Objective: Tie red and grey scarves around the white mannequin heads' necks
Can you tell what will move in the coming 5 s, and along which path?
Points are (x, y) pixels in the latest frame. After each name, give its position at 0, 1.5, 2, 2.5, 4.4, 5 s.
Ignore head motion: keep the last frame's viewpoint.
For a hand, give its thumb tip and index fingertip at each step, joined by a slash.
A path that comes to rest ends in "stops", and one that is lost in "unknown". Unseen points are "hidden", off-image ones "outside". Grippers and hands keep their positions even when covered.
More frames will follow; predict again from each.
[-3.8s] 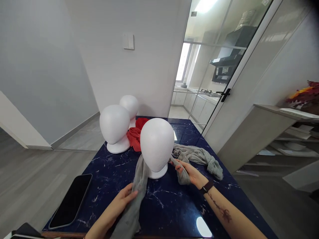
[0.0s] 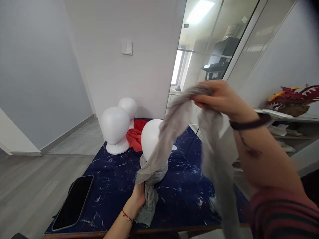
grey scarf: (172, 126) (172, 176) (165, 189) (173, 180) (153, 195) (167, 196)
left hand: (146, 170)/(151, 170) (151, 174)/(152, 177) unknown
right hand: (193, 100)/(198, 104) (197, 192)/(195, 203) (161, 188)/(155, 191) (215, 163)/(211, 164) (123, 190)/(117, 194) outside/(219, 229)

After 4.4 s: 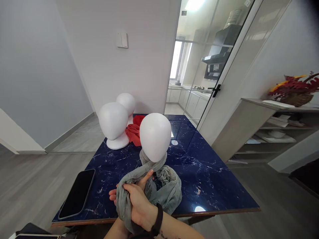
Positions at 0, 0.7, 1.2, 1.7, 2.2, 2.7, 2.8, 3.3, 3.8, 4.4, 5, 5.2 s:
grey scarf: (152, 186) (164, 186) (141, 154) (147, 170) (157, 172) (149, 188) (148, 187) (150, 184) (150, 179) (151, 177) (152, 173) (151, 174)
left hand: (138, 179)/(141, 173) (142, 165)/(148, 163) (142, 165)/(150, 167) (151, 170)/(150, 166) (151, 171)/(150, 166) (142, 185)/(145, 188) (139, 185)/(145, 188) (151, 192)/(156, 195) (141, 189)/(144, 185) (131, 185)/(137, 176) (152, 169)/(152, 165) (151, 169)/(144, 164)
right hand: (122, 181)/(117, 186) outside/(213, 212) (161, 77)/(157, 90) (182, 115)/(180, 120) (173, 207)/(165, 203) (152, 191)/(150, 198) (149, 193)/(149, 202) (152, 182)/(145, 184) (156, 191)/(151, 185) (158, 184)/(156, 175) (152, 195)/(146, 185) (149, 195)/(144, 191)

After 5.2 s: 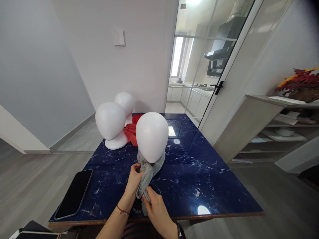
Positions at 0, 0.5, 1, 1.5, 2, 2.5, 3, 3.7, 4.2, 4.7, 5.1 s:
grey scarf: (148, 175) (147, 181) (148, 181) (147, 180) (147, 181) (148, 181) (148, 178) (149, 173) (150, 172) (148, 167) (149, 182)
left hand: (148, 170)/(141, 165) (149, 172)/(147, 168) unknown
right hand: (145, 197)/(140, 192) (152, 182)/(147, 171) (161, 167)/(159, 171) (149, 179)/(147, 176) (153, 171)/(149, 165) (152, 168)/(149, 166) (147, 172)/(152, 164) (159, 167)/(156, 166) (161, 161)/(163, 157) (167, 158)/(168, 158) (151, 196)/(149, 188)

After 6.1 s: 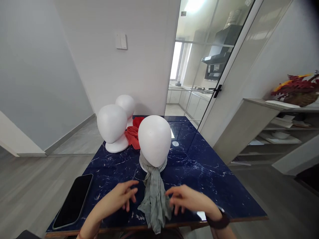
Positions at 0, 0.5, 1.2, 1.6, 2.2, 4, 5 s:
grey scarf: (155, 193) (155, 193) (154, 183) (152, 182) (153, 181) (178, 127) (177, 126)
white mannequin head: (155, 143) (154, 142) (156, 138) (152, 137) (151, 135) (180, 108) (181, 108)
left hand: (138, 187)/(141, 181) (141, 159)/(144, 156) (143, 156)/(143, 150) (142, 155)/(142, 150) (143, 155)/(141, 149) (158, 152)/(160, 154) (157, 152)/(160, 154)
right hand: (171, 198)/(165, 194) (168, 159)/(163, 154) (164, 153)/(163, 150) (163, 154)/(162, 158) (165, 153)/(162, 157) (185, 121)/(185, 122) (183, 138)/(184, 138)

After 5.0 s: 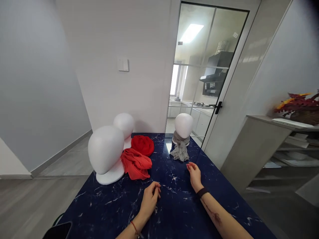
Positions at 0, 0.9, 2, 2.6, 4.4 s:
white mannequin head: (107, 153) (107, 152) (105, 156) (144, 169) (145, 170)
red scarf: (136, 163) (136, 169) (168, 179) (182, 174) (179, 202)
left hand: (159, 186)/(162, 189) (109, 176)/(89, 175) (119, 174)/(107, 170) (149, 195)/(135, 185) (142, 213)/(129, 195)
right hand: (189, 165)/(190, 163) (139, 185)/(139, 175) (178, 193)/(176, 189) (185, 187)/(187, 179) (191, 189)/(189, 190)

